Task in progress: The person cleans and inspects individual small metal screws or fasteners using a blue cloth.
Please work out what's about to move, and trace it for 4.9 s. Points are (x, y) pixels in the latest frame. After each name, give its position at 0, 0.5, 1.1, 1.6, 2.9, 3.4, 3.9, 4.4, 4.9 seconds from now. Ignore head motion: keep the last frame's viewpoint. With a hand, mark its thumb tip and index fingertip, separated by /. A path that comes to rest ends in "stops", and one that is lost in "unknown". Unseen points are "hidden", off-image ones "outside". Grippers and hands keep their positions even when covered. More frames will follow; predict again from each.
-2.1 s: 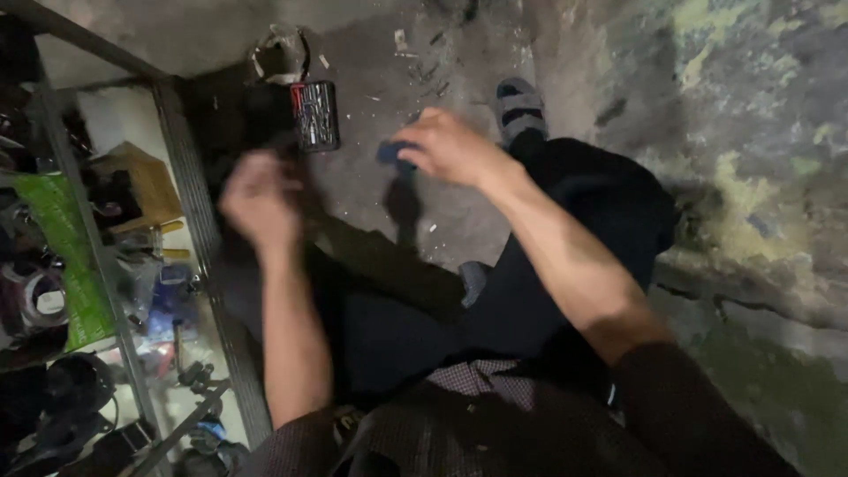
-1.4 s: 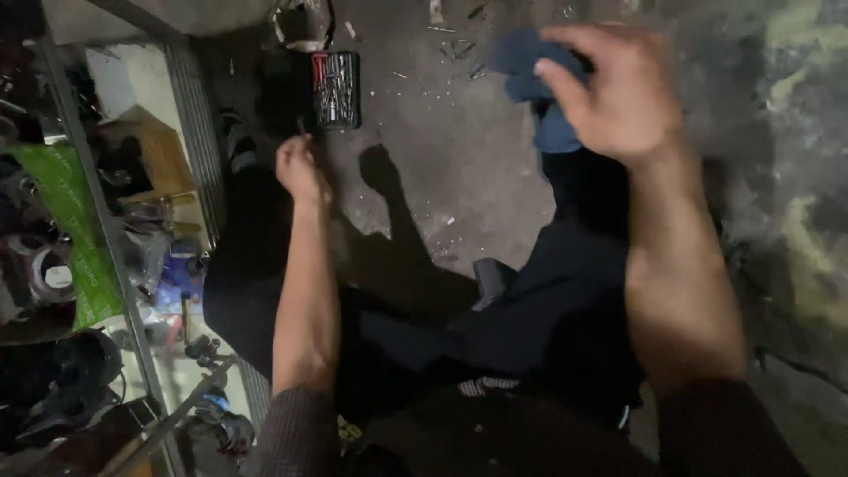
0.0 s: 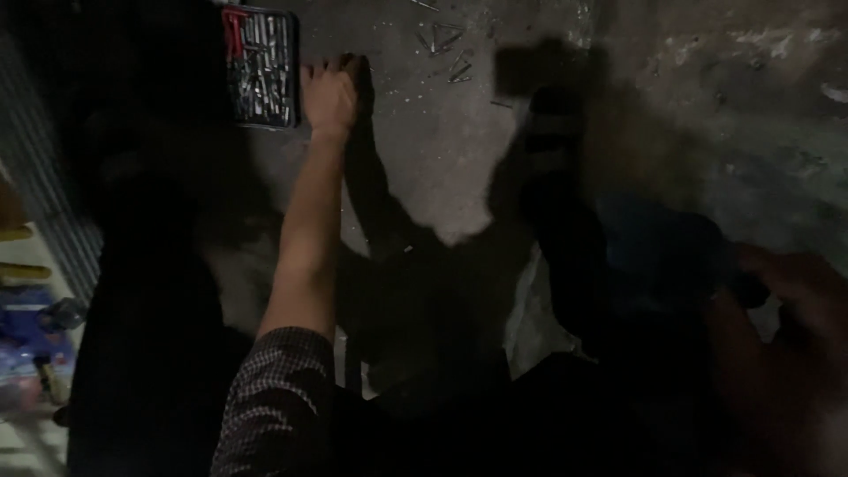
blue cloth: (660, 259) (654, 267) (736, 230) (490, 381) (422, 429) (429, 454) outside (451, 422) (467, 395)
thin metal bit: hidden hidden outside outside (370, 402) (381, 361) (371, 353) (245, 351) (390, 385)
left hand: (350, 70)/(356, 59) (344, 60)/(348, 39) outside outside (353, 381)/(346, 373) (372, 347)/(369, 338) (363, 338)/(358, 332) (276, 336)/(293, 317) (390, 370)/(375, 359)

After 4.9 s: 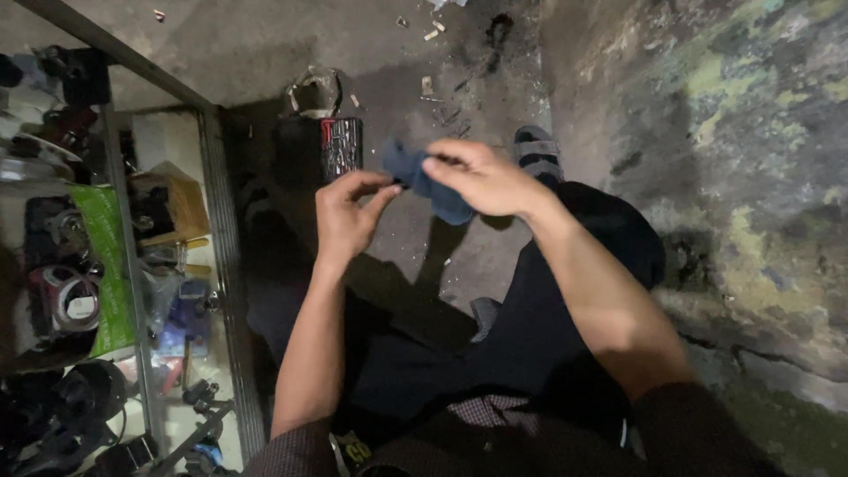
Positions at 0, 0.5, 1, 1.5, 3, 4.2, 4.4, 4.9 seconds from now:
blue cloth: (431, 183) (419, 215) (417, 201) (413, 197) (429, 220) (428, 196) (422, 195) (420, 195)
left hand: (396, 188)/(388, 178) (388, 178)/(390, 168) (388, 177)/(380, 182) (378, 172)/(379, 174) (394, 183)/(396, 176) (394, 177)/(393, 181) (389, 178)/(388, 185) (382, 176)/(382, 189)
right hand: (431, 162)/(421, 160) (407, 188)/(397, 183) (410, 192)/(412, 180) (405, 188)/(408, 176) (409, 197)/(407, 202) (414, 197)/(415, 188) (413, 197)/(416, 181) (411, 195)/(415, 178)

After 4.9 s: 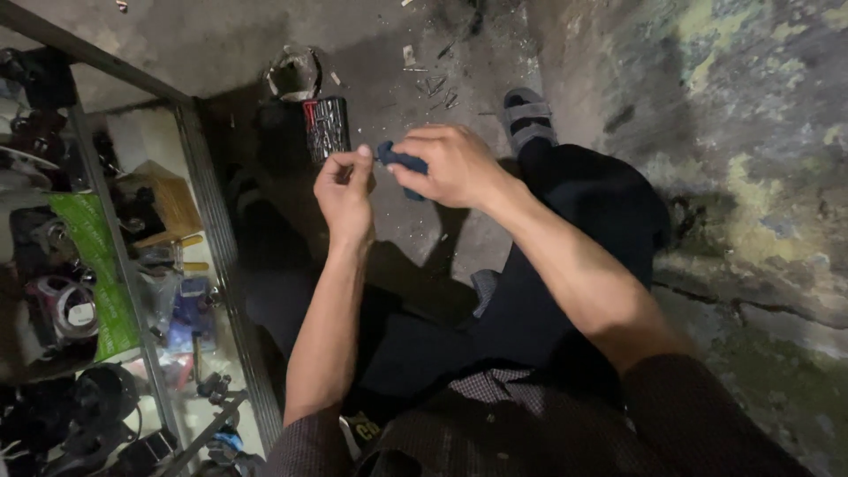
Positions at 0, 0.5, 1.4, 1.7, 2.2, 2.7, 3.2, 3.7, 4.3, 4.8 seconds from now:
blue cloth: (404, 168) (405, 163) (425, 166) (432, 166) (439, 200) (435, 200) (422, 192) (408, 177) (406, 179) (425, 164)
thin metal bit: hidden hidden (397, 158) (385, 149) (390, 174) (387, 163) (376, 154) (365, 146) (356, 147) (376, 154)
left hand: (364, 150)/(365, 165) (369, 149)/(367, 149) (396, 169)/(395, 160) (371, 159)/(365, 148) (389, 179)/(385, 159) (390, 169)/(382, 159) (378, 157)/(379, 153) (372, 151)/(375, 152) (360, 146)/(367, 158) (376, 154)/(382, 159)
right hand: (395, 170)/(398, 150) (397, 167)/(400, 147) (402, 159)/(403, 146) (416, 133)/(416, 142) (410, 175)/(406, 187) (405, 174)/(401, 180) (402, 167)/(400, 158) (396, 160)/(401, 151) (394, 165)/(393, 145) (414, 135)/(413, 130)

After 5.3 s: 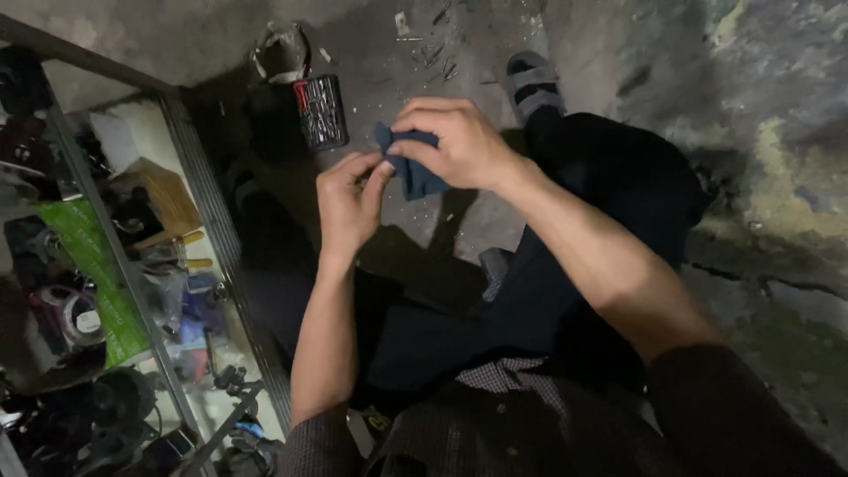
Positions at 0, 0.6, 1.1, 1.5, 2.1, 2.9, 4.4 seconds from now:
blue cloth: (415, 166) (416, 172) (429, 193) (415, 176) (406, 191) (417, 186) (421, 166)
thin metal bit: hidden hidden hidden (364, 146) (364, 153) (379, 134) hidden
left hand: (388, 165)/(383, 157) (383, 163)/(380, 156) (377, 162)/(374, 154) (352, 140)/(358, 155) (346, 136)/(367, 155) (380, 146)/(381, 129) (385, 153)/(379, 147)
right hand: (396, 153)/(394, 134) (391, 151)/(391, 134) (394, 162)/(389, 157) (388, 155)/(389, 141) (390, 190)/(385, 171) (391, 162)/(386, 149) (403, 139)/(407, 117)

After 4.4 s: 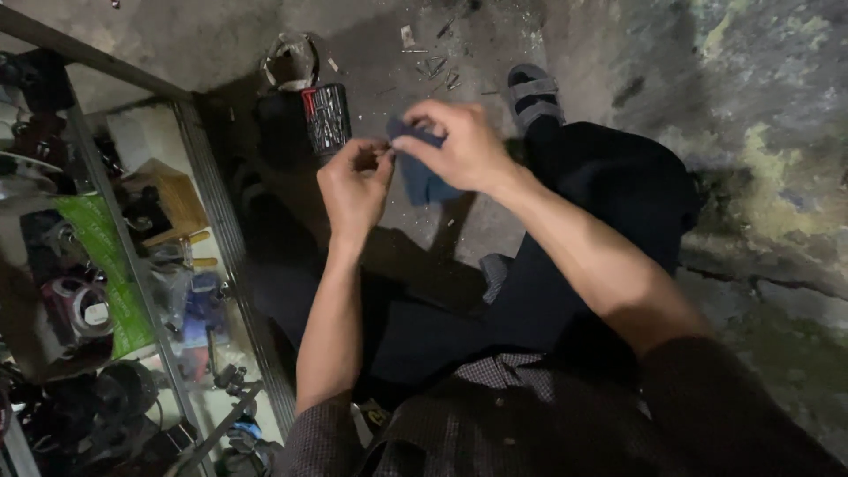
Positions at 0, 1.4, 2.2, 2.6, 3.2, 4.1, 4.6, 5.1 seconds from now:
blue cloth: (423, 166) (423, 169) (398, 144) (386, 147) (400, 153) (414, 160) (438, 75) (419, 73)
thin metal bit: hidden (374, 150) (367, 119) (338, 121) (354, 124) (357, 126) (383, 72) hidden
left hand: (388, 152)/(382, 146) (352, 141)/(343, 126) (370, 130)/(382, 118) (339, 131)/(349, 116) (357, 135)/(367, 126) (345, 130)/(355, 120) (379, 89)/(378, 87) (400, 86)/(388, 71)
right hand: (406, 139)/(410, 118) (405, 143)/(399, 131) (376, 181)/(367, 130) outside outside (407, 168)/(407, 125) (439, 24)/outside (421, 122)/(393, 27)

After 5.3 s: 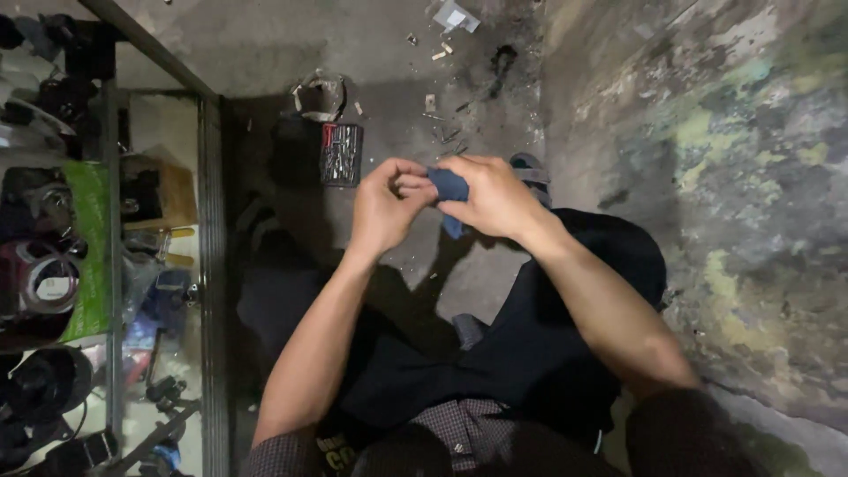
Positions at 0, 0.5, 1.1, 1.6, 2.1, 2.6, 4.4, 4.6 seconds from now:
blue cloth: (449, 193) (456, 202) (450, 197) (464, 195) (441, 235) (442, 213) hidden (630, 200)
thin metal bit: hidden hidden hidden (411, 164) (410, 198) (420, 181) hidden hidden
left hand: (432, 191)/(423, 173) (428, 187)/(425, 182) (418, 174)/(419, 178) (385, 163)/(392, 173) (402, 173)/(408, 184) (418, 179)/(416, 175) (433, 219)/(434, 213) (432, 219)/(432, 212)
right hand: (440, 211)/(438, 164) (443, 202)/(449, 176) (442, 191)/(445, 177) (461, 169)/(455, 157) (428, 223)/(423, 208) (431, 183)/(425, 176) unknown

